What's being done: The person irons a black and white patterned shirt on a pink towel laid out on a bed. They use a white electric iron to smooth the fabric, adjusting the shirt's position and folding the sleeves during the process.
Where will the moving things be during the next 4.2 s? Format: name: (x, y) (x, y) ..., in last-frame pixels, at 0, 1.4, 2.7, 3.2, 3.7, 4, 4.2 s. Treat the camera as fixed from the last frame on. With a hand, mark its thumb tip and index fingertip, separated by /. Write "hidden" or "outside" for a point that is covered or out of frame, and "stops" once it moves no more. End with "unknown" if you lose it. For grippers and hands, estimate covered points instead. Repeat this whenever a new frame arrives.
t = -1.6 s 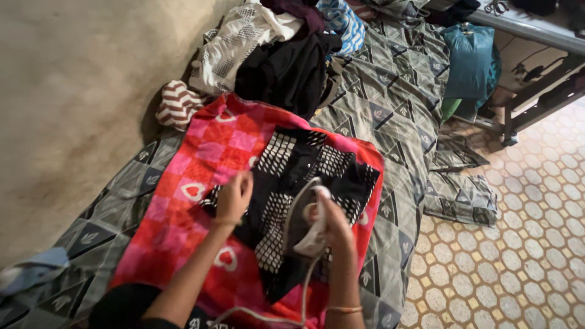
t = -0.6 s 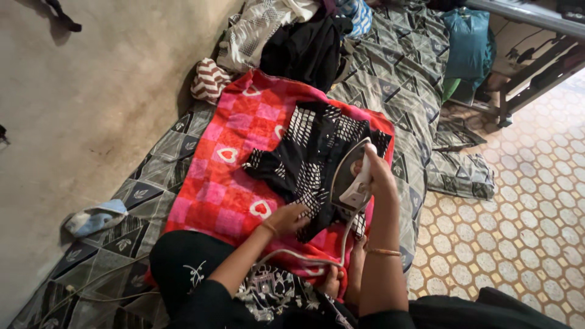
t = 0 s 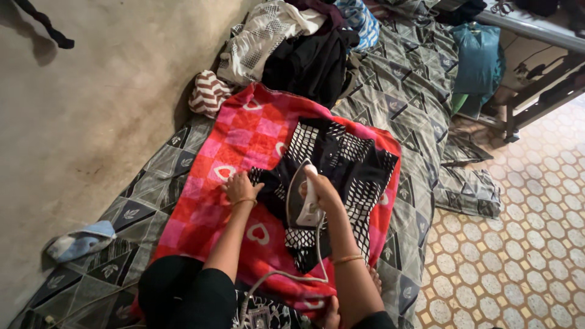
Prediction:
white electric iron: (304, 196) (299, 185) (299, 193) (300, 193) (310, 169) (302, 178) (294, 202)
left hand: (262, 184)/(246, 177) (304, 185)/(288, 171) (295, 215)/(289, 213) (304, 253)/(300, 248) (269, 200)/(265, 201) (261, 189)/(248, 183) (256, 187)/(249, 189)
right hand: (308, 167)/(305, 181) (326, 181)/(327, 184) (302, 174)/(319, 169) (302, 182)/(316, 164) (312, 159)/(322, 143) (307, 168)/(316, 151) (297, 192)/(305, 174)

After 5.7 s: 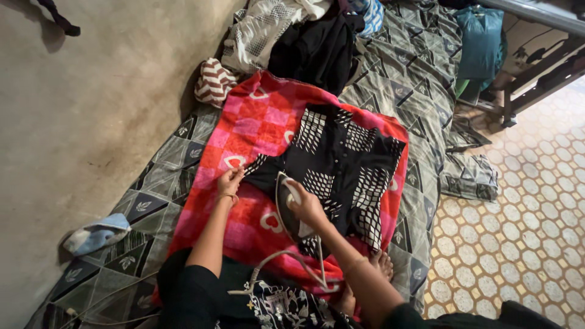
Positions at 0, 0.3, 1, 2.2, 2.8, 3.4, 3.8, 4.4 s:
white electric iron: (292, 208) (293, 205) (278, 181) (272, 199) (302, 232) (356, 182) (331, 185) (309, 170)
black and white patterned shirt: (334, 175) (334, 177) (338, 176) (339, 173) (334, 172) (338, 175) (347, 174) (347, 174)
left hand: (244, 166)/(244, 166) (246, 170)/(243, 167) (246, 168)/(244, 168) (218, 159)/(227, 162) (246, 172)/(240, 182) (309, 193)/(307, 184) (287, 196)/(279, 177) (283, 207)/(274, 179)
right hand: (290, 202)/(288, 180) (289, 200)/(286, 182) (274, 175)/(269, 157) (267, 198)/(255, 180) (297, 226)/(283, 210) (367, 182)/(372, 155) (334, 187)/(335, 161) (307, 164)/(306, 145)

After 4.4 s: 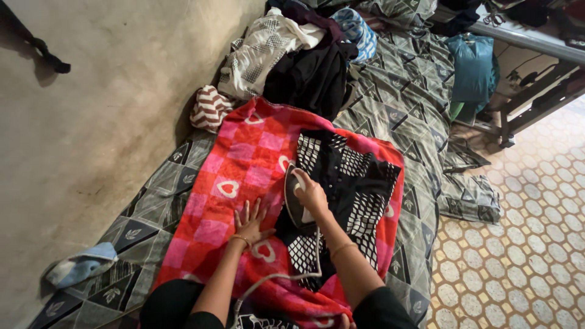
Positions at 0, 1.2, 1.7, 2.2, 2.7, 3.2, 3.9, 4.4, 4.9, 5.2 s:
white electric iron: (300, 196) (307, 247) (306, 244) (310, 232) (315, 232) (313, 227) (304, 239) (295, 243) (361, 233) (383, 228)
left hand: (276, 233)/(267, 204) (270, 233)/(268, 203) (276, 228)/(268, 204) (275, 230)/(269, 204) (274, 230)/(269, 204) (272, 230)/(268, 203) (267, 222)/(270, 202) (255, 204)/(262, 194) (307, 232)/(300, 230) (320, 226)/(316, 225)
right hand: (298, 190)/(297, 171) (307, 242)/(301, 219) (305, 238)/(302, 215) (310, 226)/(309, 203) (315, 225)/(315, 202) (313, 220)/(316, 198) (303, 234)/(301, 210) (291, 236)/(286, 214) (368, 231)/(372, 204) (394, 229)/(403, 200)

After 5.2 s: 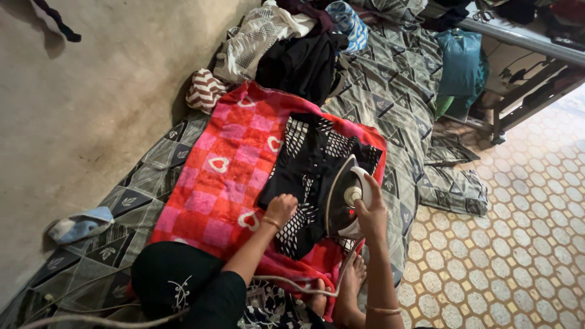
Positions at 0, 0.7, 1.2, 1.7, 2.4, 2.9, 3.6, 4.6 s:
white electric iron: (347, 199) (287, 208) (281, 210) (277, 208) (284, 224) (282, 228) (271, 234) (316, 196)
black and white patterned shirt: (314, 179) (308, 180) (307, 178) (311, 178) (309, 181) (309, 181) (306, 180) (299, 181)
left hand: (298, 204)/(294, 203) (218, 182)/(214, 190) (225, 173)/(226, 181) (238, 181)/(236, 188) (235, 178)/(234, 186) (233, 179)/(234, 187) (235, 187)/(239, 195) (274, 209)/(264, 198)
right hand: (357, 201)/(367, 175) (290, 207)/(289, 182) (277, 200)/(283, 186) (276, 203)/(280, 188) (282, 217)/(283, 199) (280, 221)/(281, 204) (268, 228)/(267, 210) (321, 176)/(326, 170)

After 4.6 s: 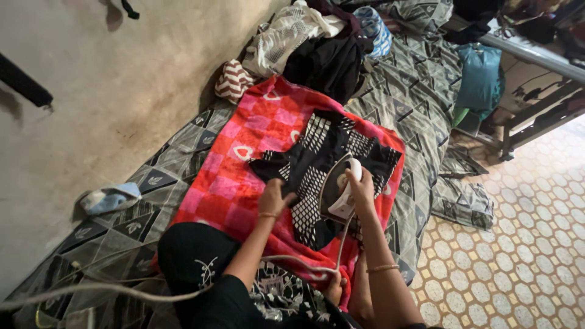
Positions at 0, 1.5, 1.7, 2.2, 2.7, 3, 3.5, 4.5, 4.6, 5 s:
white electric iron: (340, 189) (309, 185) (310, 185) (314, 172) (319, 154) (322, 146) (308, 172) (301, 165) (298, 174) (300, 180)
black and white patterned shirt: (324, 174) (334, 179) (334, 179) (337, 181) (338, 182) (335, 181) (336, 177) (333, 170) (333, 170) (326, 181)
left hand: (296, 200)/(285, 188) (265, 152)/(260, 149) (297, 133)/(293, 131) (316, 125)/(317, 126) (309, 125)/(298, 131) (314, 132)/(311, 131) (314, 131)/(315, 129) (287, 130)/(285, 131) (278, 151)/(273, 153) (262, 182)/(256, 181)
right hand: (348, 170)/(352, 166) (309, 169)/(315, 159) (310, 170)/(318, 159) (317, 163)/(325, 152) (323, 143)/(330, 135) (323, 135)/(329, 128) (309, 159)/(314, 150) (303, 154)/(305, 144) (301, 161)/(303, 150) (299, 168)/(305, 157)

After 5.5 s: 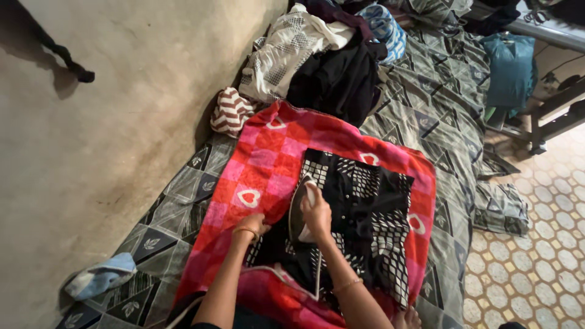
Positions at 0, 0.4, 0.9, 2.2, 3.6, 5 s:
white electric iron: (305, 209) (309, 166) (309, 228) (337, 216) (344, 175) (319, 177)
left hand: (270, 227)/(264, 223) (272, 226)/(266, 225) (273, 221)/(266, 219) (272, 221)/(265, 220) (282, 206)/(270, 213) (286, 208)/(278, 213)
right hand: (304, 197)/(308, 184) (311, 152)/(315, 141) (308, 213)/(312, 200) (339, 199)/(344, 189) (347, 161)/(353, 151) (320, 162)/(323, 152)

